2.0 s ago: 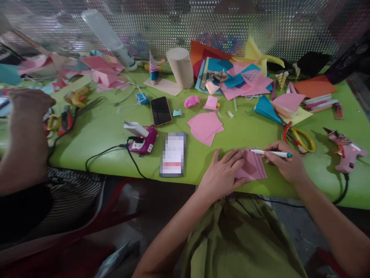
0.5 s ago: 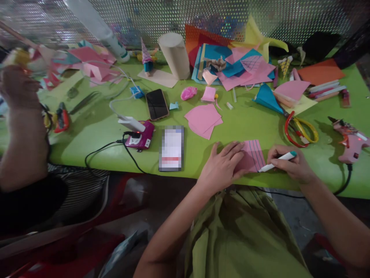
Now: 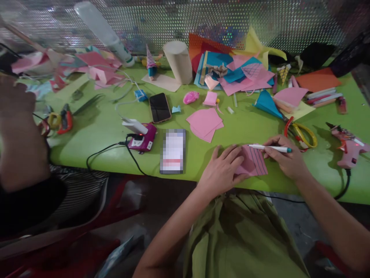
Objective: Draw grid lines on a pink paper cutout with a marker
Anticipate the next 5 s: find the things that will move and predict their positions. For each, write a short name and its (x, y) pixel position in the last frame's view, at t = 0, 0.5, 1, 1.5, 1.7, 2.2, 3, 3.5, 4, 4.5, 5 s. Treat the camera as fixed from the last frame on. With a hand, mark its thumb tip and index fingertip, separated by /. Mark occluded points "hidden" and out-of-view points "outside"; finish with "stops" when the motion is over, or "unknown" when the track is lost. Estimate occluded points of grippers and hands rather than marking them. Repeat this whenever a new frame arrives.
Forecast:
white marker with teal end: (271, 148) (268, 148) (270, 154) (273, 163) (274, 165) (276, 166) (266, 146) (265, 147) (266, 160) (268, 167) (267, 148)
left hand: (249, 176)/(245, 160) (250, 176)/(246, 158) (247, 171)/(246, 158) (240, 167)/(245, 159) (240, 166)/(245, 159) (240, 167)/(245, 159) (241, 165)/(240, 162) (241, 164)/(241, 162) stops
right hand: (263, 147)/(266, 147) (261, 147)/(262, 147) (263, 152)/(264, 155) (264, 161)/(267, 166) (264, 164)/(268, 168) (267, 162)/(270, 166) (259, 144)/(260, 145) (258, 146)/(259, 147) (259, 158)/(262, 162) (260, 167)/(263, 171) (260, 147)/(261, 148)

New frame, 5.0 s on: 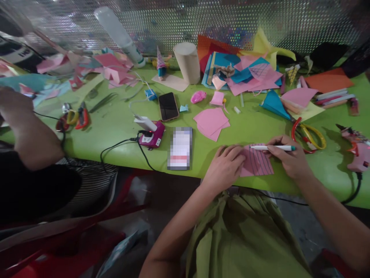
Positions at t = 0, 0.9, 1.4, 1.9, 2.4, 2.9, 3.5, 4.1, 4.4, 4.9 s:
white marker with teal end: (273, 148) (268, 150) (270, 161) (271, 167) (268, 146) (266, 148) (265, 150) (266, 164) (267, 169) (267, 152)
left hand: (244, 164)/(246, 161) (242, 164)/(245, 160) (241, 163)/(244, 160) (241, 163)/(244, 160) (242, 167)/(245, 160) (239, 167)/(243, 161) (239, 167)/(243, 161) (240, 166)/(243, 161) (239, 166)/(243, 161) (239, 171)/(241, 167)
right hand: (267, 147)/(267, 148) (262, 149)/(262, 150) (262, 160)/(264, 164) (262, 166)/(266, 172) (262, 145)/(262, 146) (259, 147)/(260, 148) (259, 149)/(260, 151) (259, 164)/(262, 168) (259, 168)/(262, 173) (260, 150)/(261, 151)

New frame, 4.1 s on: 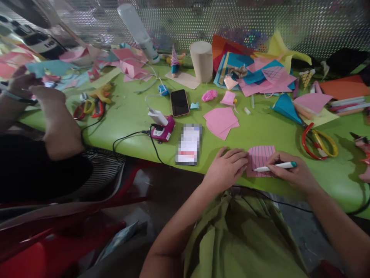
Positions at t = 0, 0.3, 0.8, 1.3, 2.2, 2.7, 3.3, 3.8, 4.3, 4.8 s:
white marker with teal end: (275, 167) (275, 171) (276, 154) (272, 152) (270, 167) (272, 173) (276, 155) (270, 157) (274, 157) (285, 157)
right hand: (267, 165)/(269, 170) (266, 170)/(270, 175) (269, 152)/(269, 153) (264, 149)/(265, 151) (262, 165)/(266, 170) (263, 172)/(266, 177) (269, 153)/(271, 154) (263, 155)/(264, 155) (269, 155)/(268, 156) (278, 154)/(279, 156)

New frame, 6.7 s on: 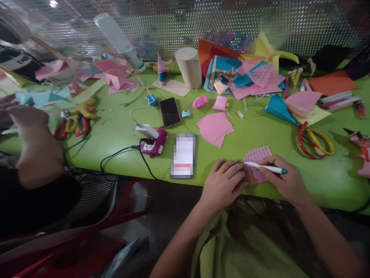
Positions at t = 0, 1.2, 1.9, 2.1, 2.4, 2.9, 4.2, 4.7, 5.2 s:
white marker with teal end: (265, 168) (293, 160) (273, 171) (269, 172) (267, 172) (283, 166) (270, 176) (272, 174) (297, 168)
right hand: (260, 168)/(259, 166) (286, 158)/(286, 159) (268, 170)/(268, 169) (263, 171)/(262, 170) (261, 171)/(261, 170) (276, 165)/(276, 165) (264, 175)/(264, 174) (266, 173)/(266, 172) (291, 165)/(291, 166)

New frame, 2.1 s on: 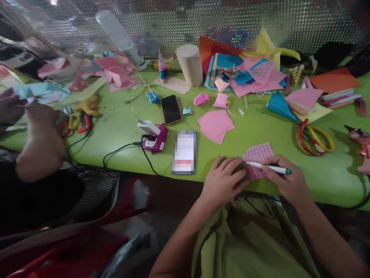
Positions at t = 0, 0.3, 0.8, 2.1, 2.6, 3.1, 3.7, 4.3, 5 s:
white marker with teal end: (269, 168) (267, 168) (283, 163) (270, 172) (272, 170) (297, 164) (298, 168) (271, 174) (294, 170)
left hand: (248, 181)/(244, 174) (247, 180)/(244, 174) (246, 178)/(247, 172) (245, 180)/(246, 174) (247, 180)/(246, 174) (246, 179)/(248, 173) (248, 181)/(247, 173) (250, 190)/(250, 178) (249, 188)/(254, 176)
right hand: (263, 167)/(262, 166) (261, 167)/(261, 166) (275, 162)/(276, 162) (264, 171)/(264, 171) (266, 169)/(266, 168) (290, 161)/(291, 162) (290, 165)/(291, 166) (265, 174)/(265, 174) (286, 168)/(286, 168)

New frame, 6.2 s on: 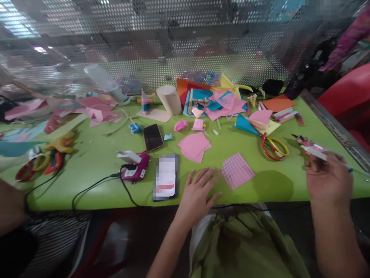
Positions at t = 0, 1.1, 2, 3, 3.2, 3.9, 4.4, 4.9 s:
white marker with teal end: (325, 158) (248, 185) (263, 174) (252, 187) (250, 188) (250, 189) (258, 183) (270, 175)
left hand: (220, 192)/(222, 175) (225, 176)/(227, 162) stops
right hand: (314, 156)/(316, 159) (243, 185)/(243, 185) (258, 173)/(259, 174) (247, 187)/(246, 187) (245, 188)/(244, 188) (245, 188)/(244, 189) (252, 182)/(252, 182) (266, 174)/(266, 175)

